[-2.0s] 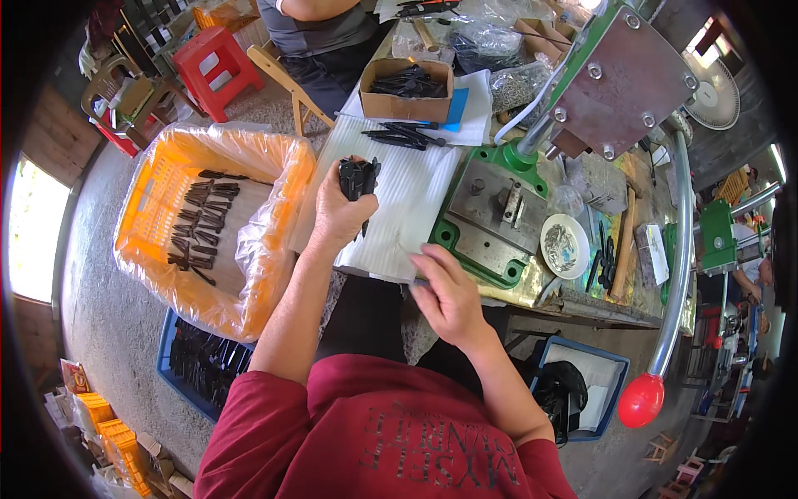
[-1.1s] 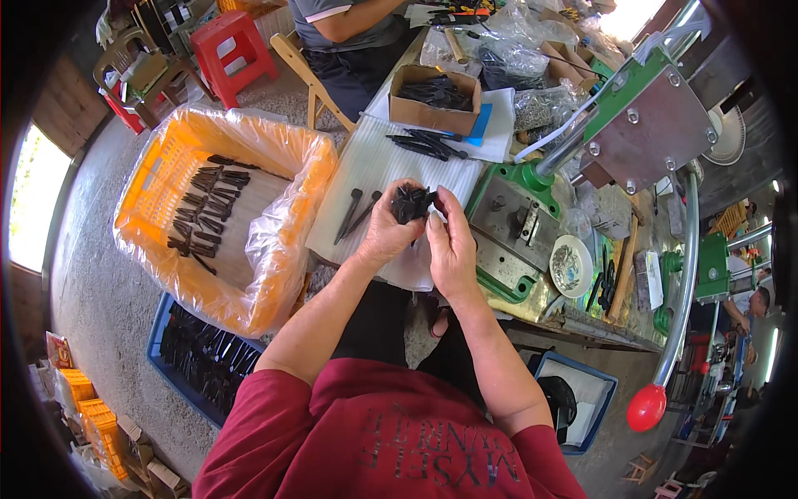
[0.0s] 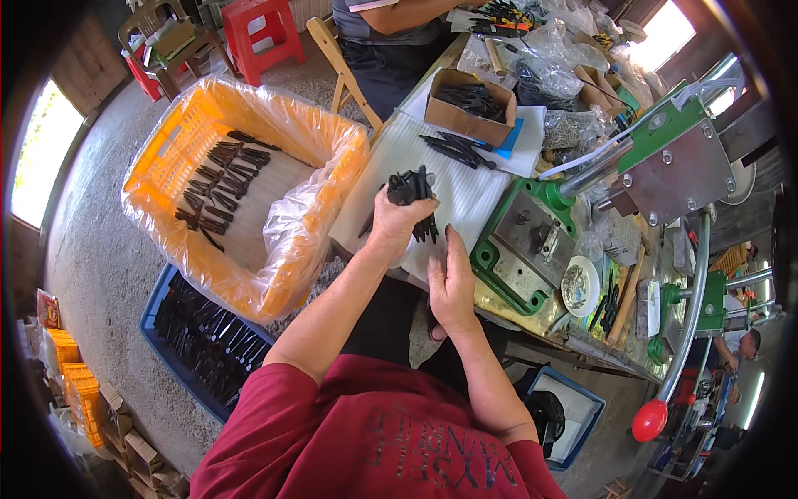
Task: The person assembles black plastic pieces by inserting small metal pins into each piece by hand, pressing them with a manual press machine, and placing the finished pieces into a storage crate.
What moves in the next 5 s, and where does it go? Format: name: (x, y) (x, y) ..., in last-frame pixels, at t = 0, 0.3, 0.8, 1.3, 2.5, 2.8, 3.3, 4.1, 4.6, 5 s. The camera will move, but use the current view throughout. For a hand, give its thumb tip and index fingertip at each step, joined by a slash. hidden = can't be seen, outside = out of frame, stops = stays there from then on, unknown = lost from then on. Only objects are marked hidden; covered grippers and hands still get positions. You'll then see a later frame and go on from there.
bunch of black plastic pieces: (413, 197) (396, 187) (381, 196) (188, 245) (202, 350) (210, 356) (212, 360) (214, 366) stops
left hand: (436, 203)/(428, 186) (413, 183)/(403, 165) (399, 190)/(389, 172) (209, 237)/(203, 221) (208, 358)/(201, 347) (216, 362)/(209, 349) (216, 365)/(210, 353) (221, 374)/(210, 353) (223, 376)/(204, 351) (224, 378)/(201, 350)
right hand: (436, 257)/(454, 227) (430, 267)/(445, 237) (430, 271)/(434, 245) (437, 267)/(436, 245) (448, 257)/(446, 237) stops

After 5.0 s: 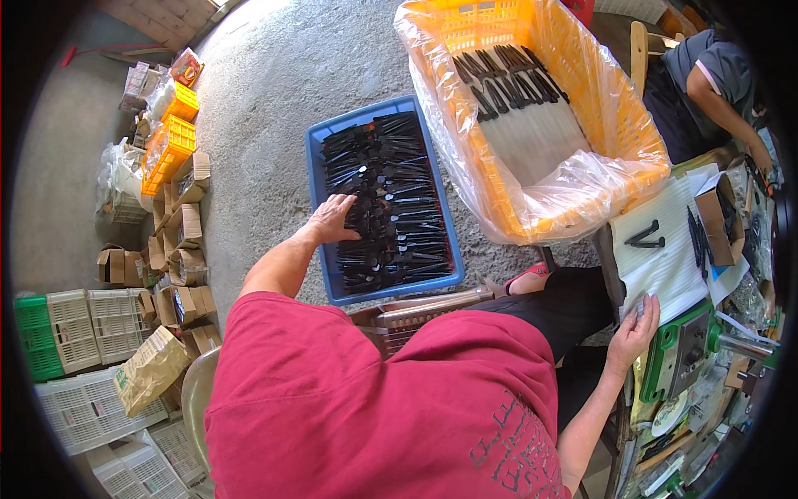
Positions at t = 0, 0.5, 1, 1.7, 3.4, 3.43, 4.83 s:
left hand: (357, 235)/(356, 194) (338, 233)/(338, 221) (340, 233)/(339, 229) (323, 204)/(331, 198) (356, 203)/(352, 201) (359, 205)/(354, 203) (648, 295)/(652, 298)

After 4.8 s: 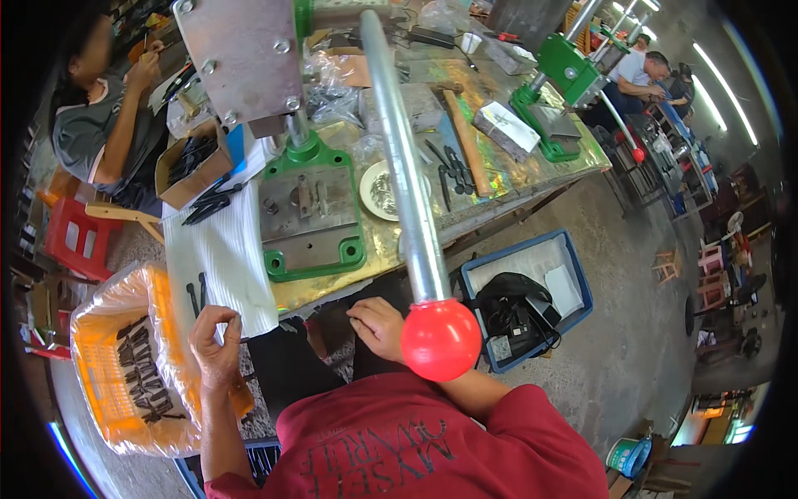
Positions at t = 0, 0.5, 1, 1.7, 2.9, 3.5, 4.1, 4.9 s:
black plastic piece with round head: hidden hidden hidden hidden (244, 246) (316, 292) (309, 304) (318, 306)
left hand: (234, 320)/(232, 318) (200, 318)/(196, 312) (200, 317)/(193, 307) (206, 256)/(202, 244) (242, 262)/(240, 239) (324, 304)/(324, 290) (327, 309)/(330, 305) (333, 313)/(336, 307)
right hand: (356, 322)/(354, 312) (369, 314)/(366, 309) (371, 312)/(367, 307) (369, 312)/(365, 307) (372, 310)/(368, 304) (342, 310)/(340, 315) (418, 204)/(418, 200) (415, 193)/(411, 185)

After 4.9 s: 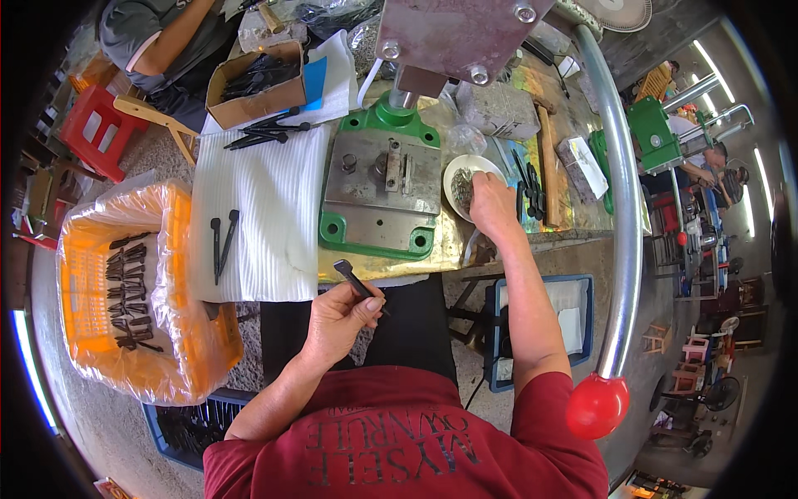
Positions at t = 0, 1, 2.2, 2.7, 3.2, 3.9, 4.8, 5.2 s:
black plastic piece with round head: (362, 287) (358, 281) (347, 260) (343, 260) (332, 231) (369, 139) (392, 144) (395, 138)
left hand: (378, 299)/(381, 292) (377, 292)/(379, 287) (360, 265)/(368, 264) (360, 267)/(366, 261) (348, 234)/(352, 232) (377, 145)/(378, 143) (397, 153)/(392, 143) (395, 153)/(389, 143)
right hand: (482, 195)/(480, 185) (488, 186)/(496, 176) (395, 289)/(408, 272) (391, 278)/(406, 260) (395, 267)/(403, 255) (428, 282)/(433, 273) (471, 275)/(474, 263) (649, 398)/(647, 314)

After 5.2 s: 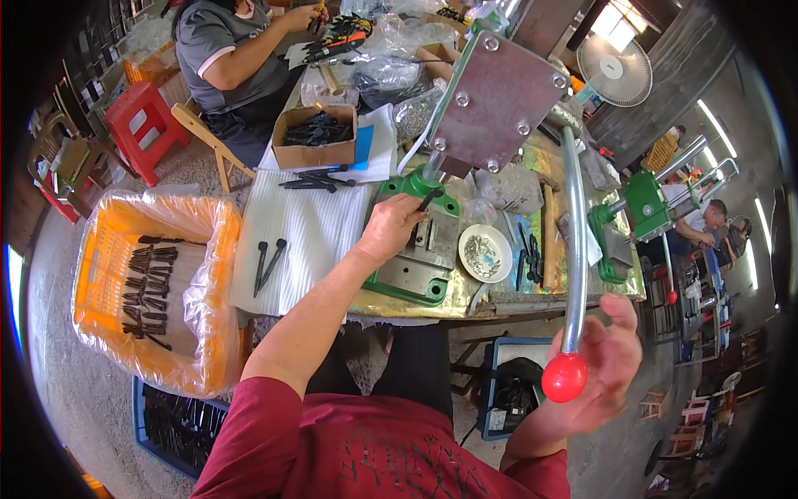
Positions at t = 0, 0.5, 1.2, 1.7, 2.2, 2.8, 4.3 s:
black plastic piece with round head: (425, 203) (426, 204) (424, 201) (424, 205) (428, 203) (424, 200) (324, 259)
metal press lever with red knob: (577, 243) (586, 234) (532, 227) (558, 236) (542, 224) (570, 235) (588, 241)
left hand: (424, 215)/(420, 207) (427, 214)/(425, 206) (423, 215)/(422, 205) (423, 214)/(421, 206) (423, 215)/(423, 205) (423, 209)/(422, 202) (325, 270)/(316, 262)
right hand: (614, 381)/(607, 323) (594, 364)/(568, 362) (468, 311)/(476, 317) (503, 343)/(518, 354) (476, 321)/(489, 327) (525, 372)/(530, 361) (500, 327)/(491, 314)

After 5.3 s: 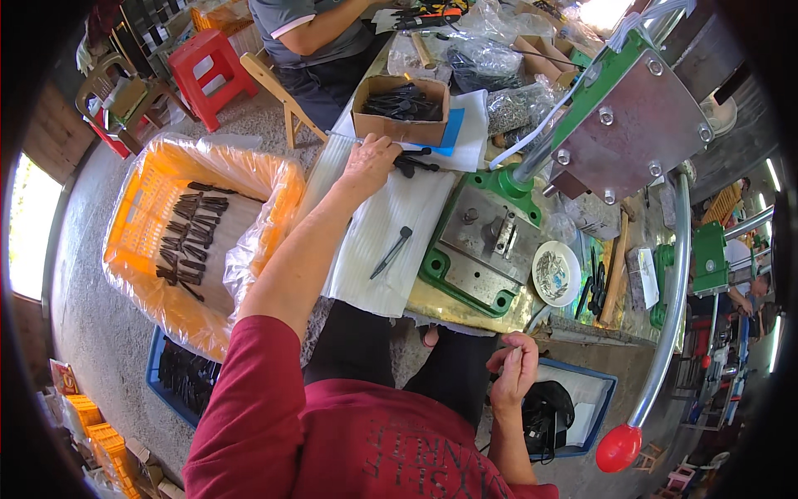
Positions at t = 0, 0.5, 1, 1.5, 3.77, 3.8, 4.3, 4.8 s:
black plastic piece with round head: hidden (397, 174) (447, 297) (470, 322) (442, 357) (442, 357) (442, 353) (446, 346)
left hand: (392, 167)/(397, 152) (380, 176)/(382, 168) (413, 294)/(419, 286) (438, 326)/(446, 313) (441, 370)/(445, 364) (441, 370)/(445, 364) (441, 369)/(447, 363) (447, 362)/(451, 356)
right hand: (518, 348)/(511, 338) (507, 347)/(500, 338) (499, 322)/(496, 309) (504, 319)/(503, 310) (566, 276)/(567, 269) (567, 277)/(566, 271) (568, 275)/(566, 274) (572, 275)/(565, 280)

